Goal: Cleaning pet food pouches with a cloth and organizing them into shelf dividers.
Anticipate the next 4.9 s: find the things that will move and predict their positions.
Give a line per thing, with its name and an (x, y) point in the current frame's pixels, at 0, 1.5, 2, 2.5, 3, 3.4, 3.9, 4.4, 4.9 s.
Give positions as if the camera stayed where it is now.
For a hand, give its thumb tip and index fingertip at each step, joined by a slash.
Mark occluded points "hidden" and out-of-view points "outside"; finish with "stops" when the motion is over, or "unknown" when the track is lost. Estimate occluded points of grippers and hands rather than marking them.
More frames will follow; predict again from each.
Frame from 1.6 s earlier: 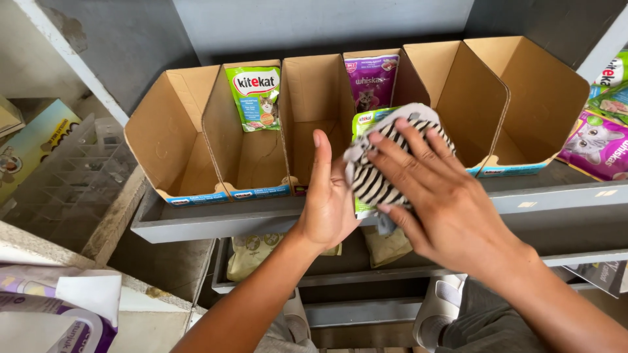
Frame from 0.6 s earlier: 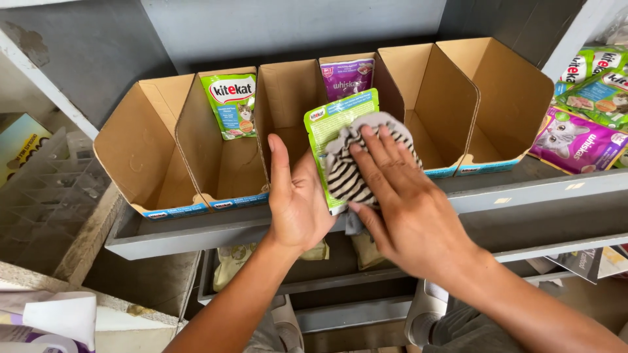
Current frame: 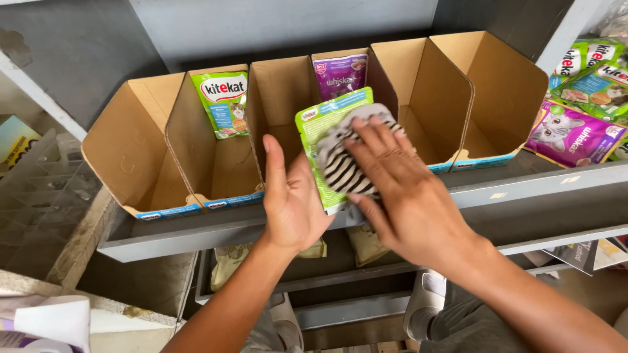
black and white striped cloth: (359, 155) (342, 190) (356, 165) (343, 188) (355, 156) (351, 171) (341, 175) (343, 178) (337, 174)
green Kitekat pouch: (341, 145) (330, 142) (324, 144) (338, 139) (342, 152) (325, 138) stops
left hand: (265, 141)/(353, 120) (253, 145)/(330, 132) (246, 138)/(334, 119) (253, 141)/(338, 131) (272, 141)/(358, 127) (254, 135)/(333, 121) (255, 140)/(330, 126) (249, 143)/(326, 128) (248, 143)/(325, 131)
right hand: (352, 198)/(351, 139) (336, 238)/(325, 178) (352, 208)/(341, 150) (342, 241)/(314, 183) (352, 206)/(338, 145) (343, 220)/(330, 164) (341, 220)/(323, 165) (339, 226)/(325, 169) (340, 220)/(318, 167)

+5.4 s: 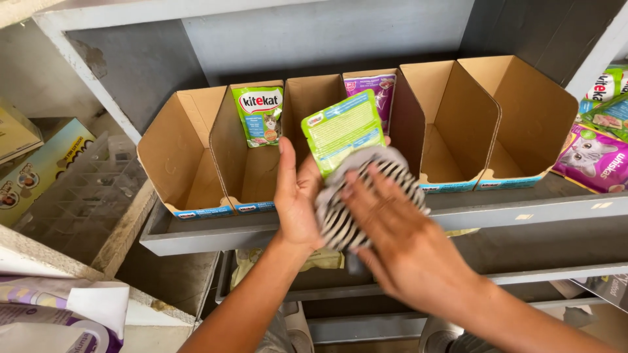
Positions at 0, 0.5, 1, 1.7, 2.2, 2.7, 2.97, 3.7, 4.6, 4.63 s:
black and white striped cloth: (368, 199) (382, 180) (364, 197) (359, 202) (380, 178) (364, 211) (379, 193) (364, 203) stops
green Kitekat pouch: (349, 147) (345, 148) (355, 148) (341, 144) (339, 143) (344, 139) (332, 139) (330, 138) (324, 137) (324, 137)
left hand: (279, 144)/(366, 128) (276, 145)/(356, 128) (283, 146)/(373, 135) (277, 148)/(343, 132) (310, 143)/(349, 126) (311, 145)/(332, 129) (296, 143)/(333, 122) (292, 143)/(322, 125) stops
right hand: (357, 249)/(347, 191) (371, 219)/(369, 164) (363, 246)/(342, 191) (360, 248)/(335, 197) (372, 220)/(367, 168) (355, 258)/(338, 206) (366, 243)/(354, 189) (362, 249)/(342, 198) (366, 243)/(342, 193) (368, 237)/(346, 187)

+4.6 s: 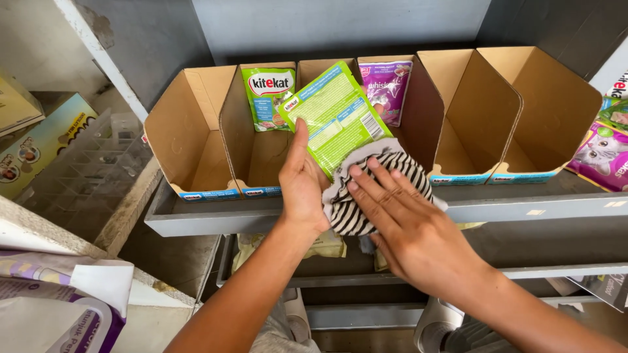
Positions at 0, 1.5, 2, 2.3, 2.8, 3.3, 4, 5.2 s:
black and white striped cloth: (377, 189) (384, 162) (391, 152) (384, 168) (457, 162) (461, 138) (423, 147) (395, 137)
green Kitekat pouch: (337, 123) (377, 131) (379, 147) (388, 135) (415, 132) (405, 181) (374, 146) (304, 88)
left hand: (298, 128)/(332, 107) (299, 142)/(375, 139) (318, 143)/(393, 130) (314, 143)/(388, 132) (370, 147)/(352, 94) (360, 140)/(385, 125) (364, 132)/(383, 88) (261, 93)/(266, 40)
right hand: (379, 227)/(360, 175) (368, 211)/(365, 153) (380, 201)/(378, 141) (371, 217)/(365, 158) (432, 163)/(444, 168) (453, 142)/(464, 122) (417, 176)/(425, 121) (380, 120)/(378, 113)

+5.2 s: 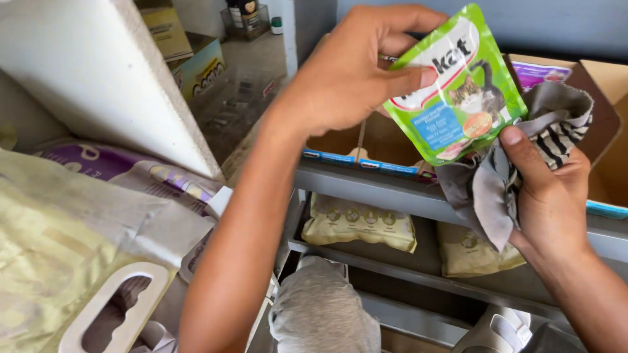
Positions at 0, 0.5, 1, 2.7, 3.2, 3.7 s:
black and white striped cloth: (525, 157) (366, 163) (375, 189) (378, 189) (379, 190) (388, 185)
green Kitekat pouch: (453, 88) (387, 69) (343, 57) (363, 92) (360, 98) (360, 97)
right hand: (514, 136)/(511, 130) (371, 185)/(364, 126) (342, 198)/(344, 167) (350, 199)/(355, 167) (349, 204)/(354, 170) (381, 200)/(388, 150)

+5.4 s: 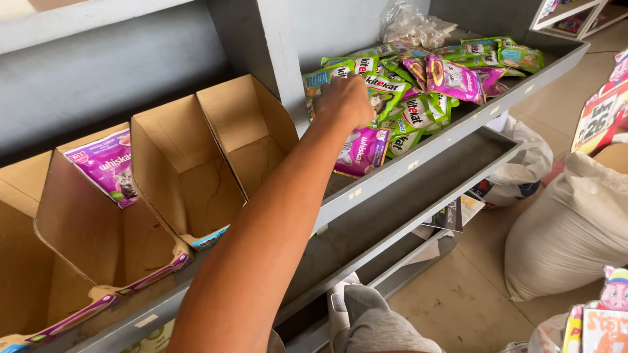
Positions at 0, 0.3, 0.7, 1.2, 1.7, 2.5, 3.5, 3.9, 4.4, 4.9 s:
black and white striped cloth: hidden hidden hidden outside (222, 266) (78, 285) (80, 280) (89, 278) (71, 321) (94, 284)
green Kitekat pouch: (329, 86) (345, 85) (357, 77) (272, 105) (88, 297) (57, 292) (68, 295) (72, 294) (95, 271) (84, 298)
left hand: (364, 111)/(349, 90) (378, 104)/(356, 87) (387, 102)/(379, 94) (256, 128)/(257, 79) (42, 303)/(107, 260) outside/(66, 249) outside/(95, 248) outside/(89, 242) outside/(74, 249) outside/(103, 237)

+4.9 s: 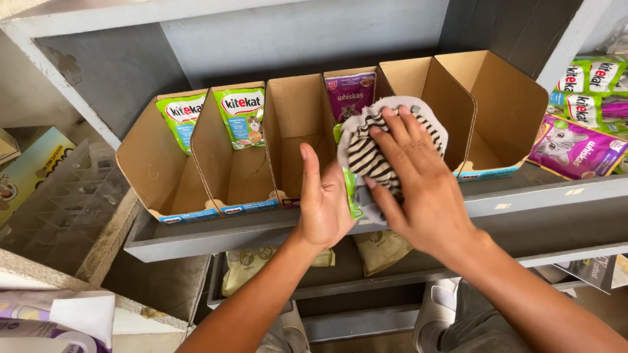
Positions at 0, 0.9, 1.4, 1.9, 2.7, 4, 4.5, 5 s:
black and white striped cloth: (387, 152) (361, 168) (385, 152) (355, 171) (382, 152) (371, 157) (354, 181) (369, 160)
green Kitekat pouch: (357, 167) (367, 149) (360, 171) (363, 147) (351, 167) (348, 153) (353, 147) (346, 151)
left hand: (302, 151)/(377, 128) (300, 150)/(362, 128) (307, 151)/(375, 130) (300, 155)/(350, 130) (298, 151)/(373, 126) (286, 150)/(357, 130) (284, 149)/(354, 143) (283, 146)/(360, 129)
right hand: (365, 189)/(369, 134) (357, 203)/(350, 148) (365, 192)/(368, 135) (352, 209)/(344, 152) (365, 188)/(368, 131) (359, 196)/(355, 143) (350, 220)/(339, 165) (359, 200)/(354, 144)

